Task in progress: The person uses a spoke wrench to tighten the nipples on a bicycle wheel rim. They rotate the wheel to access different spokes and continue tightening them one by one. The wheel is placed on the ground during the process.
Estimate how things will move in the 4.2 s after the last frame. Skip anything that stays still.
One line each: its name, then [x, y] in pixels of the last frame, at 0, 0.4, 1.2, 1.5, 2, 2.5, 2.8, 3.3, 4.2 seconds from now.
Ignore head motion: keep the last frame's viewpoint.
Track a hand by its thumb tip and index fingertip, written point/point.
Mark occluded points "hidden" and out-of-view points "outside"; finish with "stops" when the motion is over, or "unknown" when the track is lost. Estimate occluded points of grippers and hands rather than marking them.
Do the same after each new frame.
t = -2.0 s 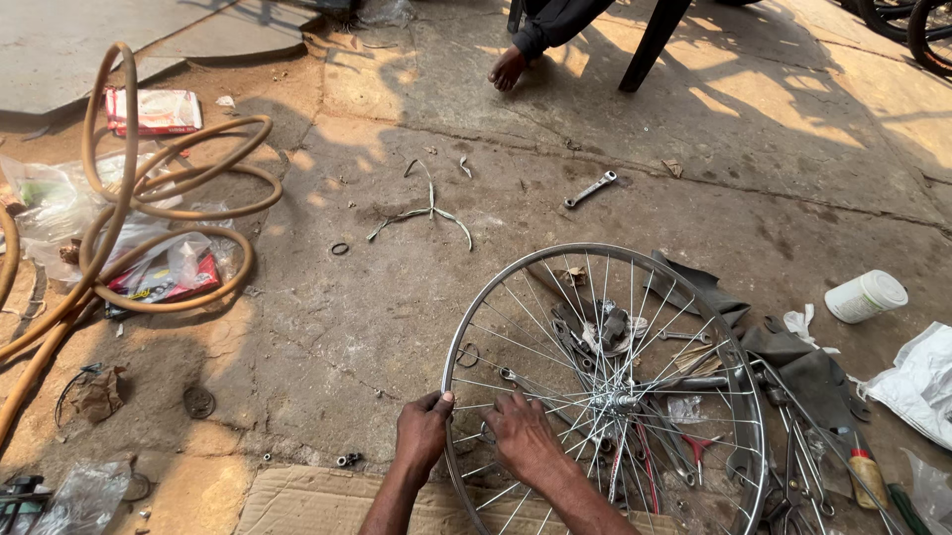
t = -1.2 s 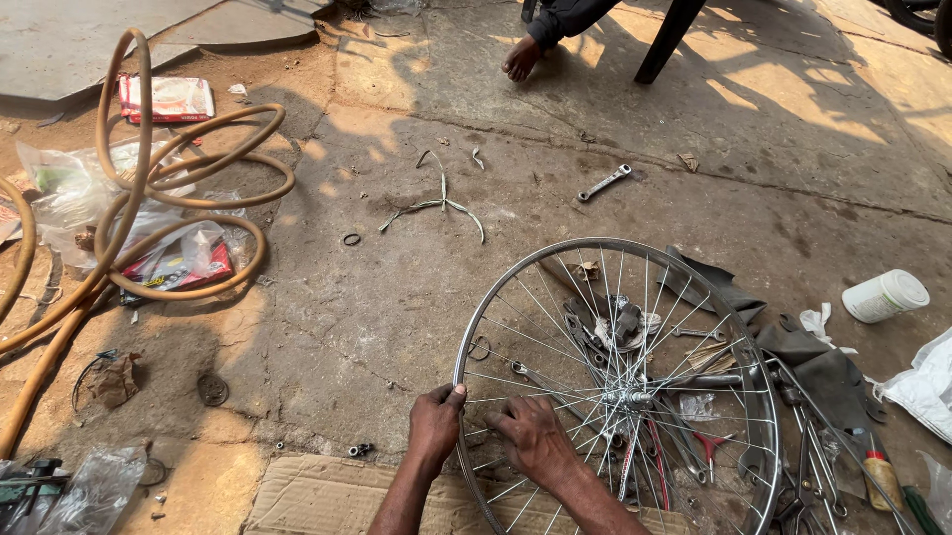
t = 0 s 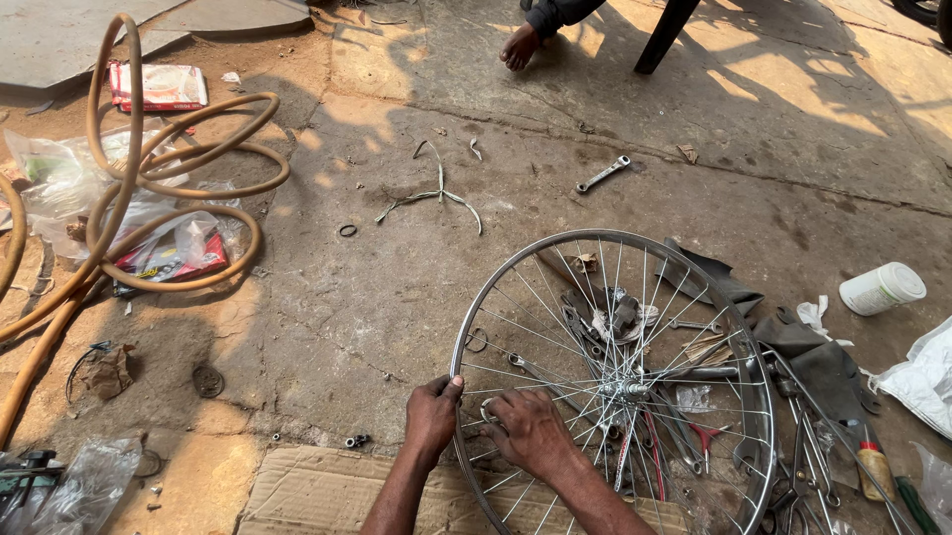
small round metal spoke wrench: [488, 416] [473, 420] [473, 425] [474, 421] [502, 431] [476, 433] [475, 430] [477, 430] [498, 435]
right hand: [487, 434]/[491, 414] [479, 419]/[477, 418] [502, 436]/[495, 431] [485, 418]/[482, 420] [509, 439]/[506, 428] [476, 430]/[475, 425] [474, 435]/[476, 431] [484, 449]/[480, 434] [502, 446]/[508, 437]

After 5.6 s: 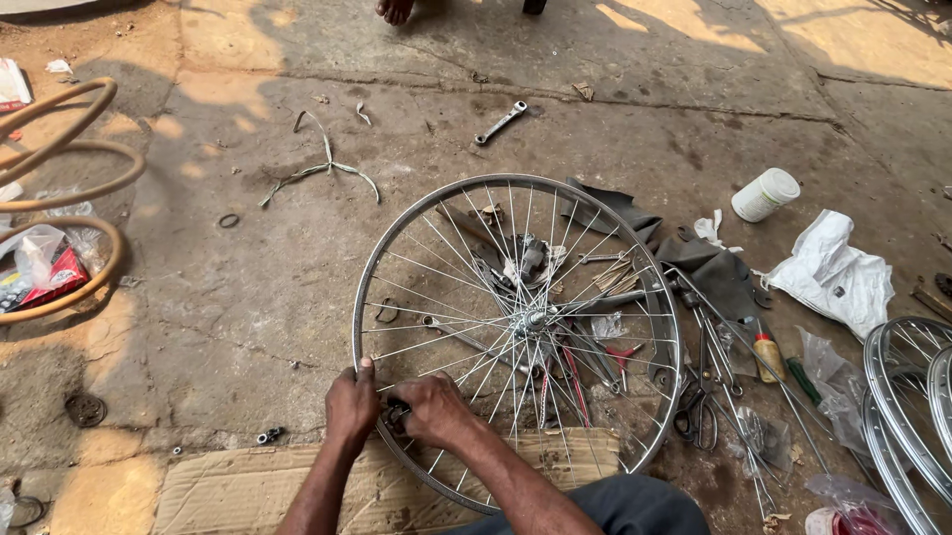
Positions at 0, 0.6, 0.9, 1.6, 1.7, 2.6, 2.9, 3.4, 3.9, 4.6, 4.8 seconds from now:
small round metal spoke wrench: [396, 412] [404, 412] [380, 385] [376, 373] [377, 369] [385, 395] [385, 400] [387, 397] [396, 385] [386, 375] [382, 380]
left hand: [366, 358]/[368, 379] [365, 369]/[382, 390] [361, 346]/[367, 356] [354, 350]/[358, 353] [353, 348]/[356, 350] [355, 346]/[361, 351] [357, 347]/[362, 351] [362, 344]/[353, 345] [360, 336]/[353, 341] [361, 345]/[371, 356] [362, 350]/[363, 355]
right hand: [422, 406]/[395, 399] [427, 410]/[417, 407] [396, 392]/[384, 373] [388, 385]/[383, 386] [399, 369]/[387, 360] [397, 396]/[387, 385] [400, 417]/[384, 393] [407, 409]/[393, 394] [412, 376]/[398, 376] [398, 384]/[385, 369] [401, 405]/[385, 386]

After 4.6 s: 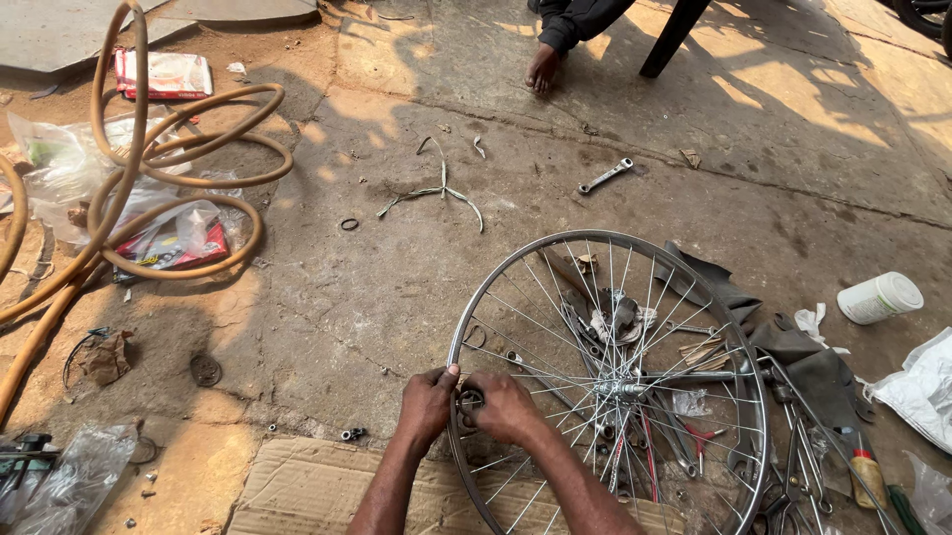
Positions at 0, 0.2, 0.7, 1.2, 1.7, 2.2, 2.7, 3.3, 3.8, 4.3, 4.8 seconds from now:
silver spoked bicycle wheel: [613, 388] [611, 390] [614, 389] [614, 387] [613, 389] [615, 388] [736, 321] [623, 427] [625, 427] [630, 402] [629, 399]
small round metal spoke wrench: [469, 401] [467, 406] [495, 424] [478, 420] [476, 422] [482, 427] [507, 377] [449, 438] [453, 435] [480, 436] [466, 430]
left hand: [454, 367]/[457, 379] [453, 372]/[449, 376] [461, 367]/[453, 373] [457, 372]/[455, 386] [457, 372]/[455, 385] [477, 376]/[464, 383] [499, 315]/[491, 320] [445, 373]/[443, 387] [447, 376]/[446, 388] [456, 384]/[453, 383] [454, 376]/[457, 389]
right hand: [479, 413]/[468, 395] [480, 435]/[469, 413] [510, 429]/[499, 412] [475, 421]/[478, 410] [480, 422]/[474, 416] [482, 435]/[474, 418] [515, 404]/[504, 375] [448, 466]/[451, 440] [456, 454]/[463, 430] [480, 443]/[485, 432] [466, 441]/[467, 427]

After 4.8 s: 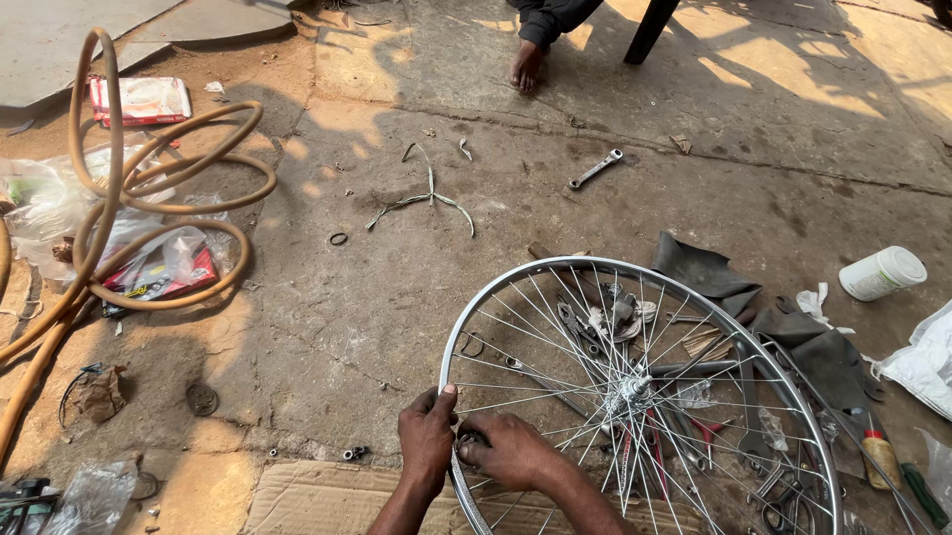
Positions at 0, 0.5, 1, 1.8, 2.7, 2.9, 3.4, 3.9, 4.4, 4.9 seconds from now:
small round metal spoke wrench: [467, 443] [484, 433] [480, 480] [478, 451] [464, 445] [467, 443] [466, 436] [478, 432] [484, 470] [486, 482]
left hand: [452, 388]/[457, 400] [454, 393]/[452, 399] [454, 393]/[454, 403] [465, 402]/[460, 400] [442, 388]/[439, 390] [446, 385]/[446, 389] [450, 387]/[448, 386] [452, 390]/[450, 391] [452, 389]/[451, 393] [455, 388]/[461, 396]
right hand: [467, 455]/[469, 439] [493, 433]/[494, 433] [483, 490]/[493, 489] [486, 483]/[480, 449] [476, 450]/[468, 422] [479, 450]/[470, 440] [478, 438]/[470, 432] [495, 444]/[483, 430] [493, 471]/[481, 471] [494, 499]/[478, 483]

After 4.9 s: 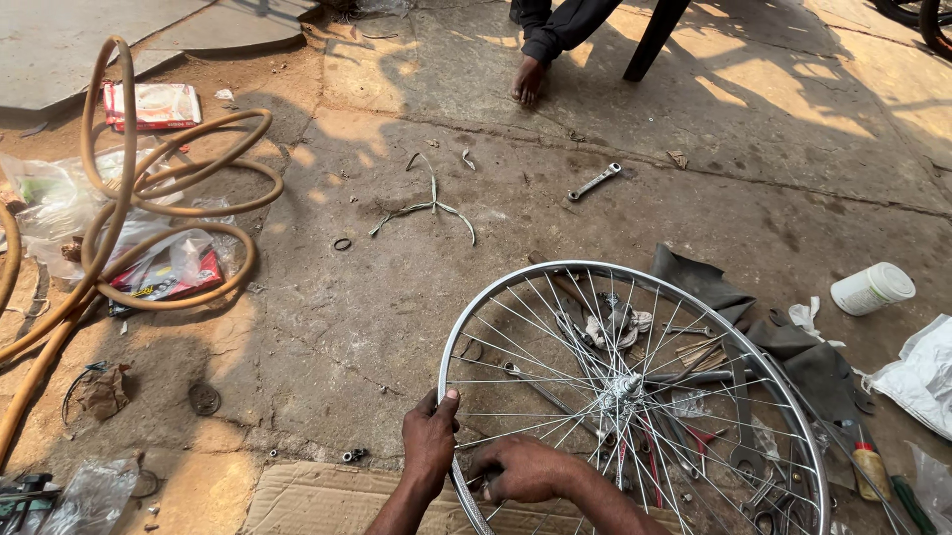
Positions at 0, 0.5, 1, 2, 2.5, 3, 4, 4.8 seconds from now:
small round metal spoke wrench: [483, 484] [470, 477] [474, 474] [460, 439] [492, 431] [481, 454] [475, 448] [474, 446]
left hand: [455, 392]/[460, 400] [438, 397]/[439, 406] [417, 440]/[417, 437] [448, 436]/[441, 439] [476, 418]/[477, 425] [458, 413]/[460, 432] [466, 394]/[464, 404] [466, 400]/[457, 398]
right hand: [492, 501]/[475, 486] [481, 485]/[471, 479] [479, 482]/[472, 474] [482, 462]/[479, 451] [486, 455]/[487, 416] [488, 481]/[499, 470] [491, 446]/[479, 436] [488, 450]/[472, 441]

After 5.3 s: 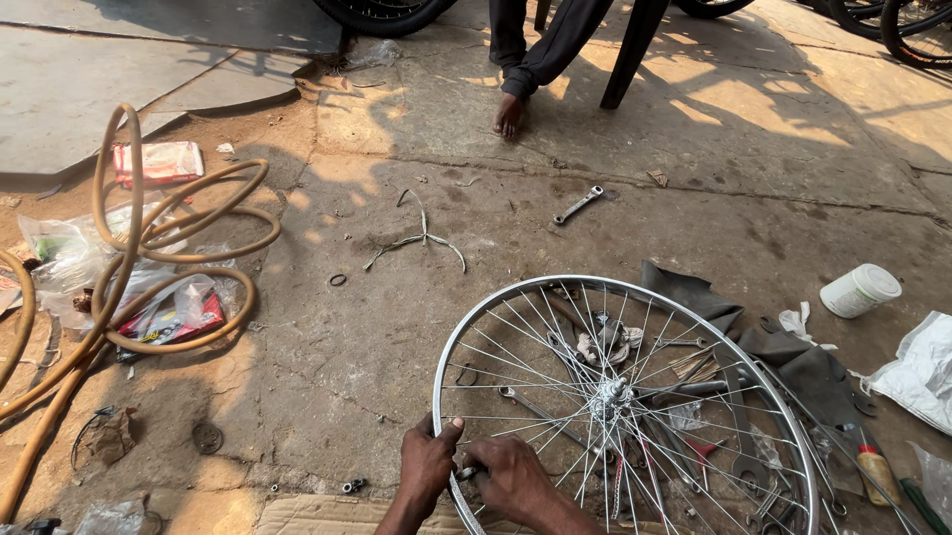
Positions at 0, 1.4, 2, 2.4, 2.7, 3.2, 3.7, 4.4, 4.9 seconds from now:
silver spoked bicycle wheel: [614, 403] [615, 402] [619, 413] [630, 464] [629, 460] [634, 450] [636, 446] stops
small round metal spoke wrench: [467, 471] [472, 465] [503, 474] [460, 508] [462, 499] [470, 472] [468, 470] [505, 495] [488, 498]
left hand: [459, 422]/[457, 433] [453, 429]/[444, 429] [457, 431]/[432, 414] [438, 445]/[447, 443] [449, 437]/[455, 441] [463, 421]/[461, 422] [455, 414]/[455, 424] [471, 416]/[478, 442] [471, 419]/[475, 446]
right hand: [478, 473]/[475, 469] [489, 461]/[473, 468] [509, 467]/[508, 472] [466, 504]/[458, 496] [461, 493]/[457, 483] [479, 487]/[478, 475] [482, 472]/[480, 465] [515, 507]/[516, 499] [491, 505]/[487, 492]

